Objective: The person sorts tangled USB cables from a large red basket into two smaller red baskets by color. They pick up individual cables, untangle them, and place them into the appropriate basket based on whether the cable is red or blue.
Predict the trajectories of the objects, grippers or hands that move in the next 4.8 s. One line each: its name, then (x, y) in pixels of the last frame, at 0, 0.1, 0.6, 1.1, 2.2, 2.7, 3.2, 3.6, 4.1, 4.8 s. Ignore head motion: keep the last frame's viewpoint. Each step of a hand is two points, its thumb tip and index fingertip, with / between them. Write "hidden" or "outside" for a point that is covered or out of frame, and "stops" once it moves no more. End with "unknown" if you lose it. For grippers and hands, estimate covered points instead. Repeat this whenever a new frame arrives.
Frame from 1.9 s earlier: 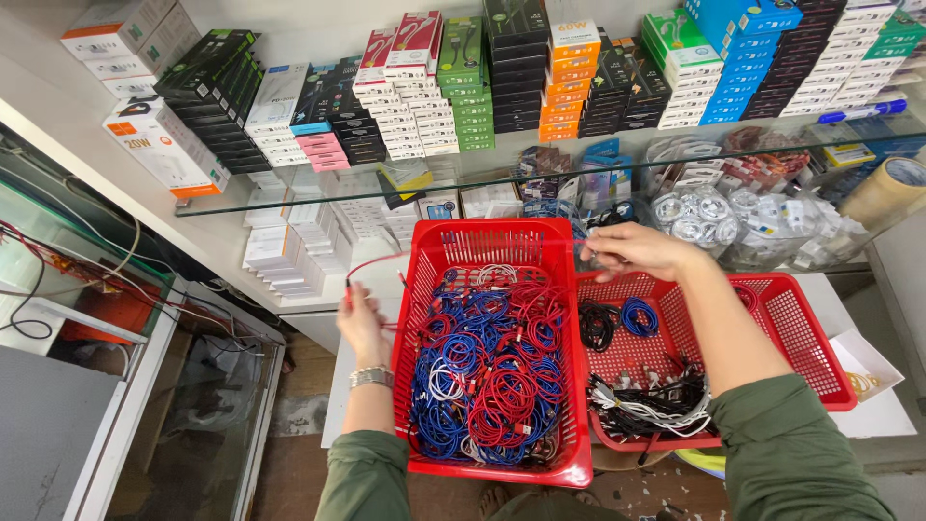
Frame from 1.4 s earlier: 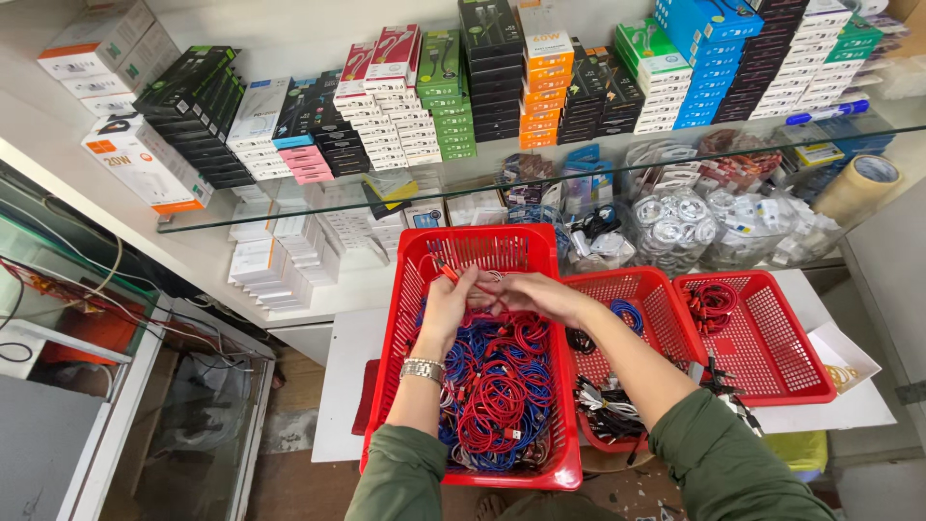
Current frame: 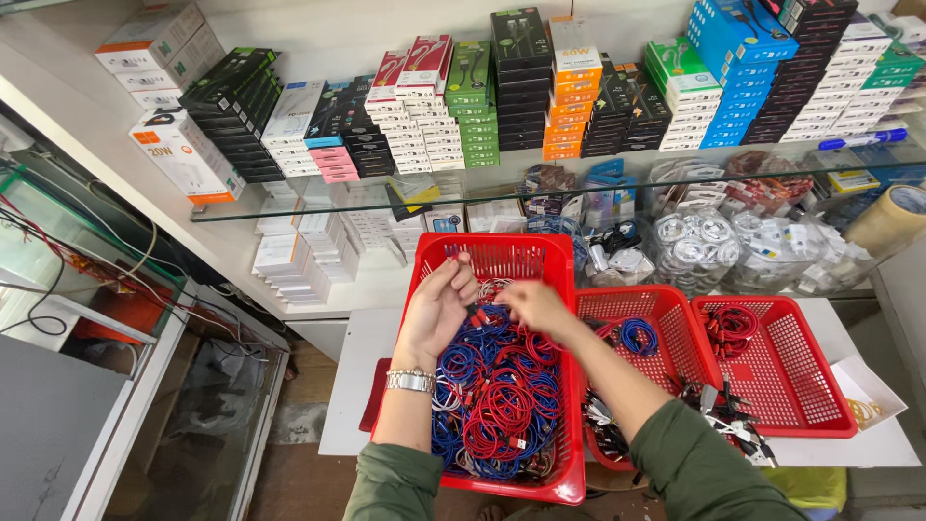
red USB cable: (477, 297) (464, 305) (496, 296) (491, 309) (478, 304) (472, 271) (479, 307) (492, 320) (486, 324) (480, 327)
left hand: (452, 262)/(465, 266) (446, 258)/(459, 258) (476, 273)/(492, 290) (486, 310)/(485, 321) (463, 284)/(462, 303) (401, 285)/(409, 292) (459, 284)/(468, 295) (469, 282)/(480, 290) (481, 312)/(498, 343) (474, 309)/(484, 340)
right hand: (498, 294)/(493, 300) (476, 351)/(469, 365) (523, 272)/(518, 275) (520, 317)/(524, 319) (506, 301)/(499, 298) (588, 255)/(583, 263) (534, 296)/(532, 265) (504, 298)/(503, 307) (519, 278)/(517, 278) (535, 276)/(528, 279)

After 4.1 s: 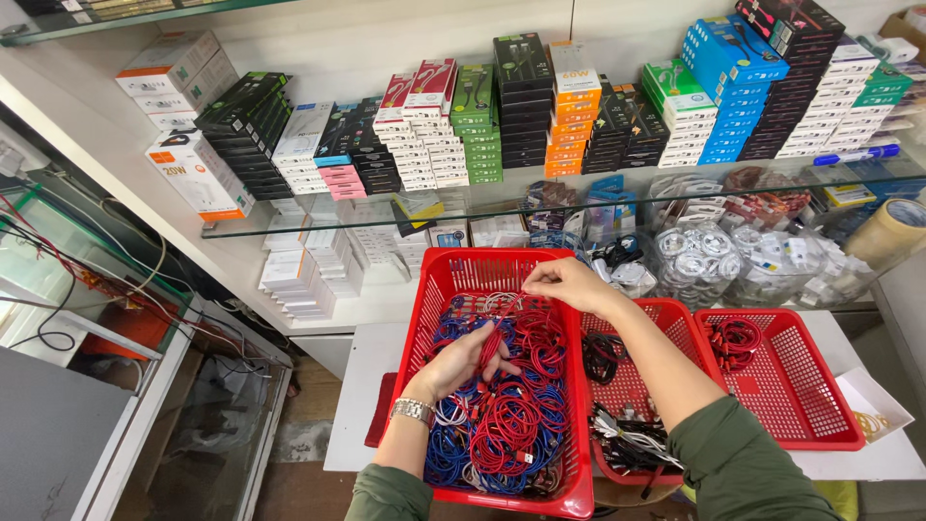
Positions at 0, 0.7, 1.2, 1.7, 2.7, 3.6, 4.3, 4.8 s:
red USB cable: (495, 336) (489, 338) (481, 311) (496, 317) (506, 337) (769, 381) (737, 413) (738, 406)
left hand: (490, 324)/(506, 354) (484, 320)/(493, 350) (491, 307)/(487, 320) (485, 319)/(492, 320) (496, 317)/(509, 325) (738, 369)/(733, 360) (745, 388)/(749, 385) (640, 321)/(643, 317)
right hand: (527, 291)/(525, 291) (543, 289)/(535, 292) (500, 336)/(494, 331) (510, 307)/(501, 300) (534, 344)/(517, 322) (782, 382)/(777, 369) (744, 392)/(748, 381) (653, 311)/(651, 309)

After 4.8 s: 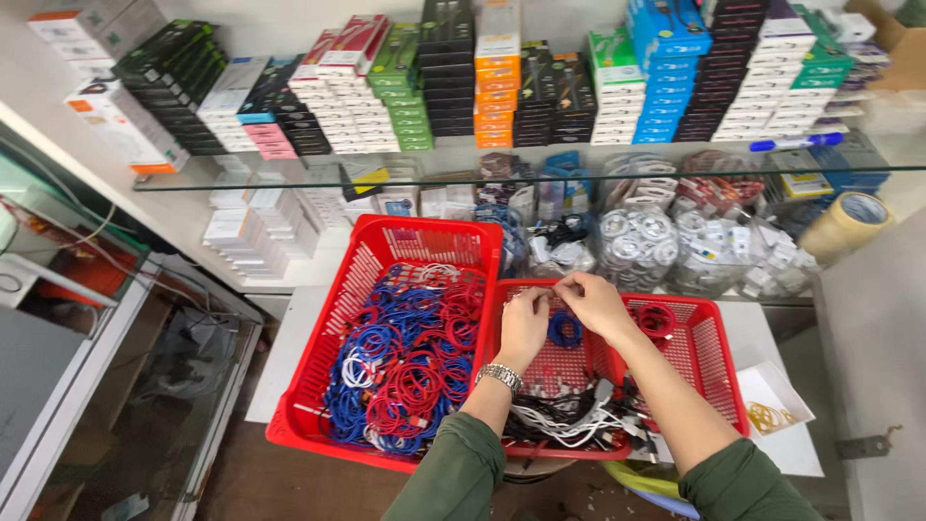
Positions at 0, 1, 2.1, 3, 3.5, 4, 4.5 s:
red USB cable: (644, 383) (631, 368) stops
blue USB cable: hidden (348, 316) (348, 265) (329, 320) (329, 320) hidden hidden
left hand: (543, 297)/(549, 293) (386, 336)/(383, 329) (380, 256)/(399, 257) (413, 296)/(402, 305) (404, 325)/(407, 336) (396, 297)/(408, 290) (346, 284)/(350, 270)
right hand: (559, 288)/(560, 286) (400, 320)/(407, 318) (432, 238)/(435, 245) (432, 258)/(442, 252) (455, 400)/(449, 384) (413, 277)/(424, 279) (425, 221)/(424, 231)

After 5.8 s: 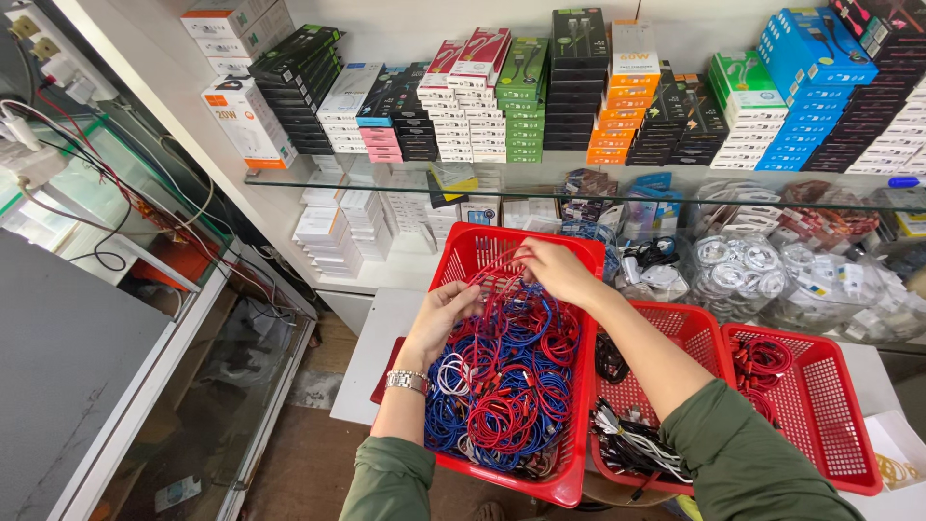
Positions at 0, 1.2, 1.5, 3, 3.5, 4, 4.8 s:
red USB cable: (495, 287) (504, 300) (493, 310) (503, 306) (603, 296) (641, 300) (538, 288)
left hand: (479, 286)/(484, 292) (434, 299)/(445, 302) (461, 283)/(472, 285) (454, 264)/(463, 271) (424, 282)/(436, 282) (447, 303)/(449, 309) (491, 283)/(497, 300)
right hand: (519, 258)/(515, 262) (564, 271)/(552, 267) (512, 315)/(504, 298) (524, 287)/(516, 301) (666, 231)/(661, 243) (717, 246)/(696, 253) (590, 279)/(575, 293)

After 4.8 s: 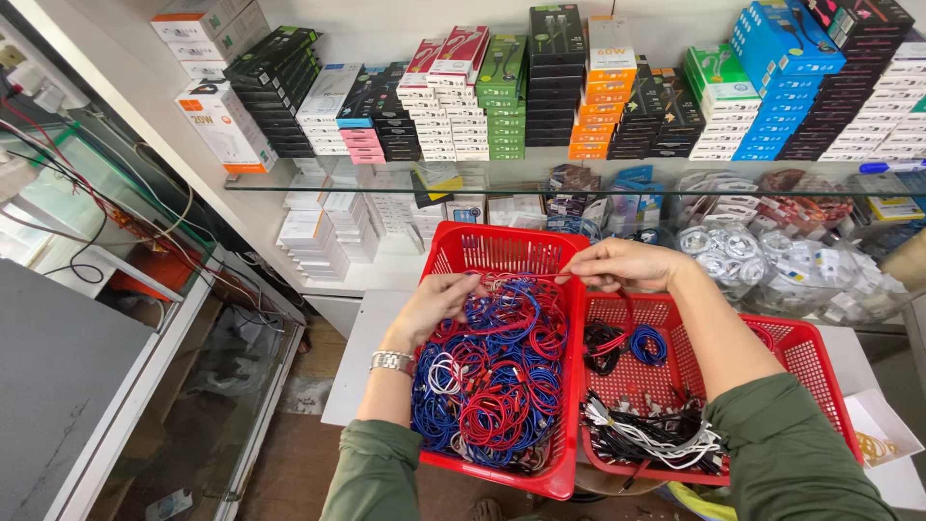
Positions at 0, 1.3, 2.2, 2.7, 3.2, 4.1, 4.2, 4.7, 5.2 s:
red USB cable: (524, 284) (630, 270) (484, 262) (443, 312) (510, 289) (490, 273) (470, 262) (514, 274) (576, 260)
left hand: (477, 281)/(483, 298) (418, 270)/(420, 284) (430, 243)/(436, 265) (416, 246)/(426, 247) (468, 282)/(475, 306) (405, 276)/(415, 295) (411, 283)/(419, 304) stops
right hand: (574, 273)/(561, 287) (680, 243)/(672, 234) (523, 265)/(520, 276) (475, 378)/(474, 382) (545, 239)/(539, 244) (548, 283)/(547, 296) (550, 267)/(544, 278) (612, 276)/(607, 275) (663, 242)/(655, 246)

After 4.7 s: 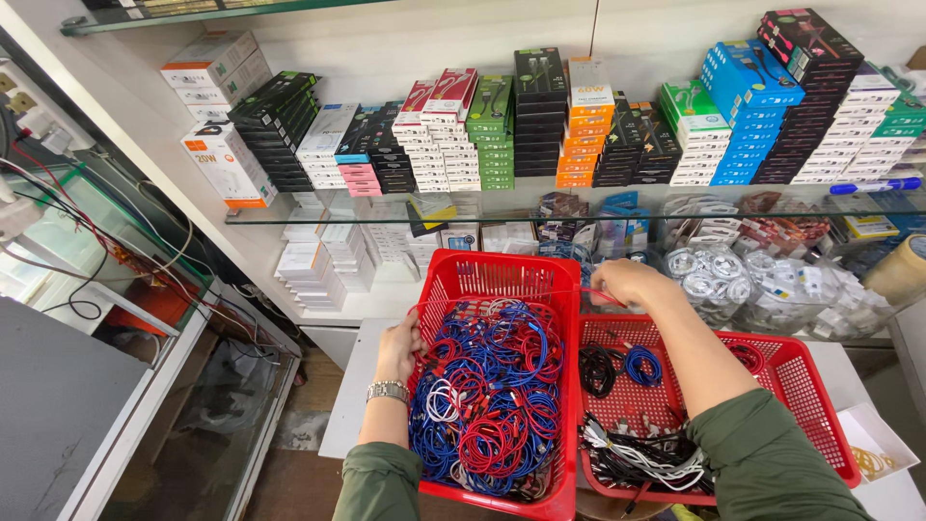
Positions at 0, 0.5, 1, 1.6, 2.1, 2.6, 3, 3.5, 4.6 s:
red USB cable: (506, 298) (565, 283) (518, 358) (487, 321) (507, 326) (500, 317) (527, 313) (510, 328) (583, 335)
left hand: (411, 312)/(415, 326) (412, 308)/(414, 326) (506, 337)/(495, 355) (503, 322)/(504, 338) (464, 266)/(477, 269) (474, 330)/(456, 344) (487, 279)/(501, 293) (510, 306)/(510, 330) (569, 318)/(572, 327)
right hand: (600, 297)/(595, 296) (647, 263)/(639, 268) (524, 332)/(517, 334) (533, 347)/(526, 347) (521, 336)/(522, 352) (582, 284)/(576, 296) (528, 354)/(520, 356) (522, 315)/(511, 303) (614, 329)/(608, 324)

